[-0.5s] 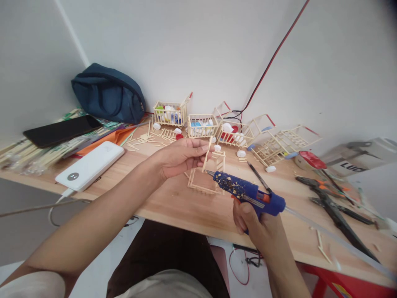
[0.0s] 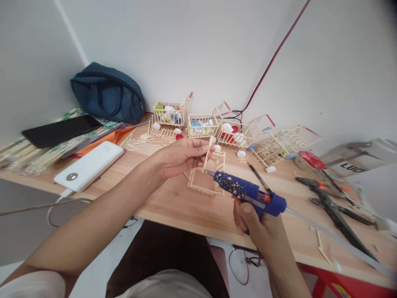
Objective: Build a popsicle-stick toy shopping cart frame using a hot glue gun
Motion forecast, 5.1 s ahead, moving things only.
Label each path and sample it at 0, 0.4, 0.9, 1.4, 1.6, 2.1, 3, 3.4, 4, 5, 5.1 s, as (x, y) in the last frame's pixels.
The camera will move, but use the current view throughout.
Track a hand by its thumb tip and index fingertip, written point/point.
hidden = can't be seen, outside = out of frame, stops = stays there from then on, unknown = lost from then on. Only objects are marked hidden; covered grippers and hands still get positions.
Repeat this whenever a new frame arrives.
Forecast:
blue hot glue gun: (251, 195) (250, 195) (275, 200) (281, 164) (279, 165) (280, 165) (282, 166) (281, 166) (279, 166) (261, 149) (256, 147)
thin wooden stick: (207, 154) (207, 154) (186, 111) (212, 146) (216, 153) (219, 154) hidden hidden hidden (212, 154) (212, 154)
left hand: (214, 150)/(216, 151) (214, 148)/(215, 150) (191, 106)/(190, 109) (215, 146)/(214, 152) (217, 153)/(217, 160) (220, 156)/(217, 163) (220, 155)/(216, 161) (220, 156)/(216, 161) (219, 156)/(217, 162) (197, 149)/(198, 151) (194, 147)/(196, 148)
right hand: (238, 202)/(240, 221) (237, 201)/(236, 215) (261, 205)/(258, 224) (290, 171)/(264, 179) (286, 168)/(261, 178) (286, 167)/(261, 177) (289, 169)/(262, 178) (288, 170)/(262, 178) (283, 170)/(259, 178) (239, 152)/(243, 154) (237, 149)/(240, 151)

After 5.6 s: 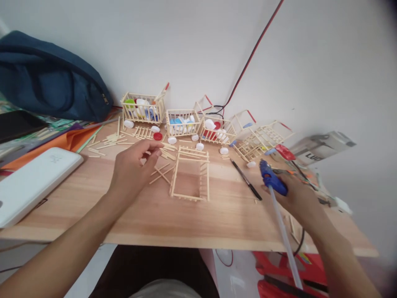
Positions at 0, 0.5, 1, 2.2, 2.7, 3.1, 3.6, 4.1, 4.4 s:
left hand: (158, 152)/(163, 149) (168, 164)/(169, 164) (176, 172)/(175, 173) (178, 173)/(175, 174) (174, 166)/(174, 168) (185, 176)/(190, 160) (191, 178)/(193, 160) (191, 177)/(193, 160) (187, 174)/(192, 159)
right hand: (261, 187)/(269, 183) (280, 183)/(281, 179) (190, 160)/(187, 156) (186, 159)/(189, 164) (212, 162)/(208, 152) (206, 179)/(205, 159) (204, 179)/(202, 159) (192, 182)/(192, 158) (189, 183)/(188, 158)

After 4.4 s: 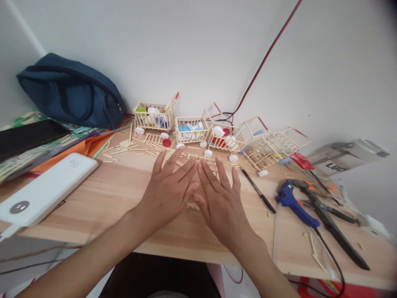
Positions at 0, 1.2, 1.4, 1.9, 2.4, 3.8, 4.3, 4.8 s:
blue hot glue gun: (289, 197) (289, 197) (289, 197) (288, 198) hidden (337, 215) (272, 204) (268, 187)
thin wooden stick: hidden hidden hidden hidden (143, 157) (186, 173) (189, 184) (229, 206)
left hand: (195, 182)/(201, 167) (155, 156)/(162, 152) (152, 169)/(157, 171) (168, 184)/(168, 190) (150, 158)/(147, 154) (193, 170)/(191, 167) (198, 189)/(193, 184) (234, 212)/(229, 214)
right hand: (196, 192)/(196, 166) (216, 190)/(216, 162) (236, 191)/(230, 167) (289, 211)/(286, 194) unknown

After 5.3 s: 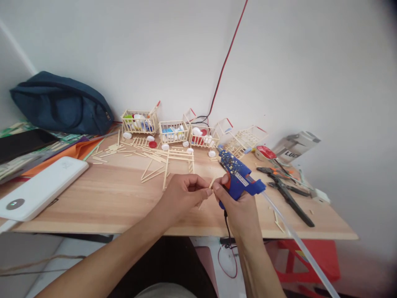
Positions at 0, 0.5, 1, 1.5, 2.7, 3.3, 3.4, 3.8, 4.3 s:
blue hot glue gun: (238, 174) (242, 181) (234, 183) (244, 178) (219, 175) stops
thin wooden stick: (207, 193) (209, 199) (210, 200) (187, 194) hidden (183, 163) (180, 162) (187, 165) (187, 165)
left hand: (217, 191)/(211, 194) (221, 197)/(213, 202) (224, 198)/(213, 202) (196, 187)/(196, 191) (177, 158)/(178, 163) (180, 164)/(184, 165) (179, 164)/(182, 165) (183, 165)/(183, 169) (185, 164)/(184, 169)
right hand: (213, 183)/(221, 183) (217, 190)/(225, 191) (217, 185)/(222, 188) (233, 184)/(231, 187) (216, 182)/(214, 202) (218, 182)/(214, 200) (218, 183)/(215, 201) stops

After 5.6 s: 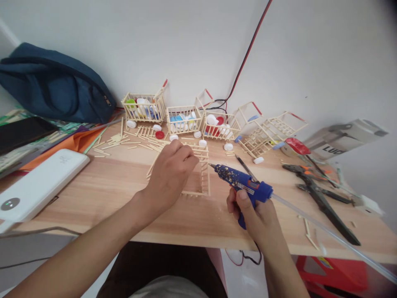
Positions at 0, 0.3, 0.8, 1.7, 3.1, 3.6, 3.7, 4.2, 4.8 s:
blue hot glue gun: (243, 182) (243, 182) (248, 183) (256, 191) (254, 191) (253, 190) (253, 190) (254, 191) (255, 193)
thin wooden stick: (199, 161) (199, 162) (195, 154) (197, 169) stops
left hand: (196, 161)/(194, 168) (196, 161)/(194, 168) (194, 157)/(196, 157) (201, 175)/(201, 171) (200, 174)/(200, 171) (199, 175)/(198, 172) (199, 174)/(198, 171) (201, 176)/(200, 172) (201, 177)/(200, 174)
right hand: (236, 189)/(232, 209) (235, 189)/(231, 209) (242, 190)/(234, 210) (247, 202)/(237, 219) (242, 203)/(241, 226) (240, 201)/(237, 220) stops

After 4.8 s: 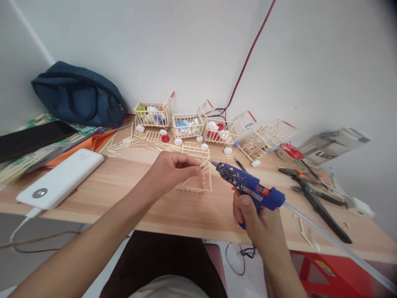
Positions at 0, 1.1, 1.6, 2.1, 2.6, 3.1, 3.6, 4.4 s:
blue hot glue gun: (250, 185) (243, 196) (240, 196) stops
thin wooden stick: (200, 167) (192, 151) (193, 153) stops
left hand: (205, 171)/(203, 170) (200, 150)/(194, 151) stops
right hand: (238, 194)/(236, 212) (233, 205)/(233, 228) (230, 204)/(230, 225) stops

